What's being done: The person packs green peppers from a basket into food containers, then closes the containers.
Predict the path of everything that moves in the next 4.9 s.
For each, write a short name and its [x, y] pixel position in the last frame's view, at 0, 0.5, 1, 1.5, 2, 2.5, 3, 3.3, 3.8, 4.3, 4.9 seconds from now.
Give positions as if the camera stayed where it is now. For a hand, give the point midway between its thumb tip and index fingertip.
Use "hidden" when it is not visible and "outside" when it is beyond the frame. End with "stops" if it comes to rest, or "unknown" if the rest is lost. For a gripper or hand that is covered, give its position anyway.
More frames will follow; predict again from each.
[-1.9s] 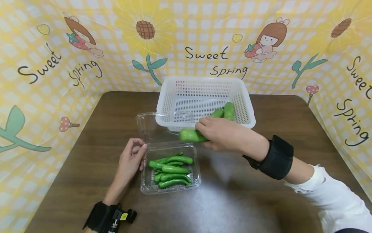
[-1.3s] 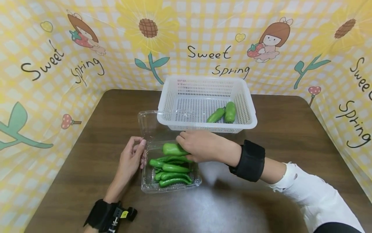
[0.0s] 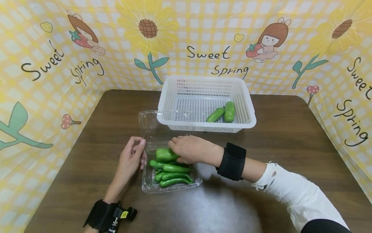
right hand: [169, 154] [170, 154] [170, 154] [171, 150] [192, 108] [209, 100] [210, 111] [209, 114] stops

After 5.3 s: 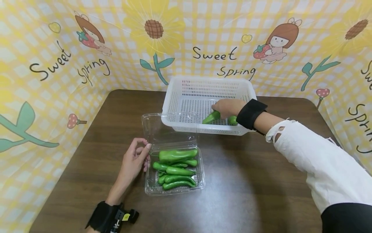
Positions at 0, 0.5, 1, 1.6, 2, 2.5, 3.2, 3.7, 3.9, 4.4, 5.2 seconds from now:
large green pepper: [213, 116] [216, 108] [223, 104] [230, 119] [216, 135] [195, 151] [179, 163] [175, 167] [175, 168] [174, 168] [175, 172]
right hand: [212, 116] [217, 110] [222, 109] [225, 122] [212, 138] [194, 152] [178, 164] [174, 168] [173, 168] stops

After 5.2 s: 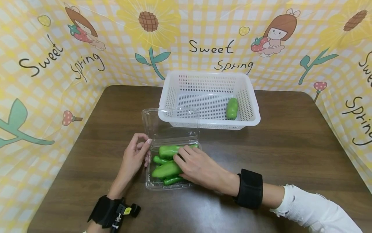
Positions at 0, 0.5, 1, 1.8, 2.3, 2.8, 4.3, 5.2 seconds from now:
large green pepper: [171, 169] [171, 164] [170, 166] [171, 169] [171, 173] [171, 177] stops
right hand: [172, 167] [171, 164] [170, 163] [170, 168] [168, 171] [167, 175] [202, 98] [221, 88]

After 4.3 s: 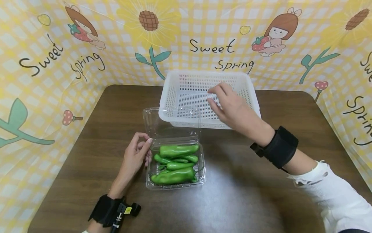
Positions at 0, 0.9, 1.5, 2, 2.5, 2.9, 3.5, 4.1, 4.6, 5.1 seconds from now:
plump green pepper: [233, 108] [233, 108] [233, 108] [231, 111] [228, 112] [225, 109] [219, 101] [222, 97] stops
right hand: [202, 97] [221, 87] [223, 99] [223, 107] [219, 110] [216, 109] [212, 104] [214, 99] [216, 101] [217, 104]

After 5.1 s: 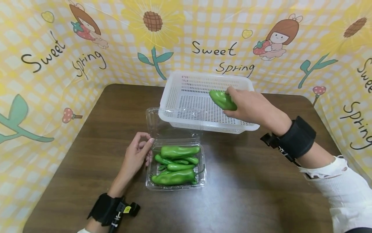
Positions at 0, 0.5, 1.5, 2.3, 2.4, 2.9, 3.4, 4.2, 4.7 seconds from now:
plump green pepper: [225, 101] [209, 123] [176, 158] [173, 164] [173, 164] [173, 164] [177, 164] stops
right hand: [219, 105] [204, 124] [175, 159] [171, 160] [170, 161] [168, 160] [182, 134] [195, 113] [197, 120]

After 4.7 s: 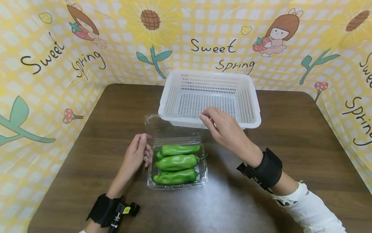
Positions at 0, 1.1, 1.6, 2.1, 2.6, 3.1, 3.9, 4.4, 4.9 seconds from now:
large green pepper: [180, 150] [180, 150] [180, 150] [180, 150] [180, 150] [180, 150] [179, 152] [190, 147] [202, 146]
large green pepper: [176, 177] [176, 177] [176, 177] [176, 177] [176, 177] [176, 177] [179, 178] [189, 172] [199, 172]
plump green pepper: [177, 162] [177, 162] [177, 162] [177, 162] [177, 162] [177, 162] [180, 164] [189, 159] [199, 158]
clear plastic clamshell container: [177, 161] [177, 163] [177, 164] [178, 165] [179, 166] [179, 166] [181, 166] [191, 161] [201, 161]
left hand: [143, 137] [141, 145] [143, 153] [145, 160] [146, 165] [145, 167] [150, 169] [161, 165] [170, 165]
right hand: [196, 119] [201, 145] [200, 158] [200, 161] [200, 164] [201, 165] [204, 179] [211, 180] [220, 180]

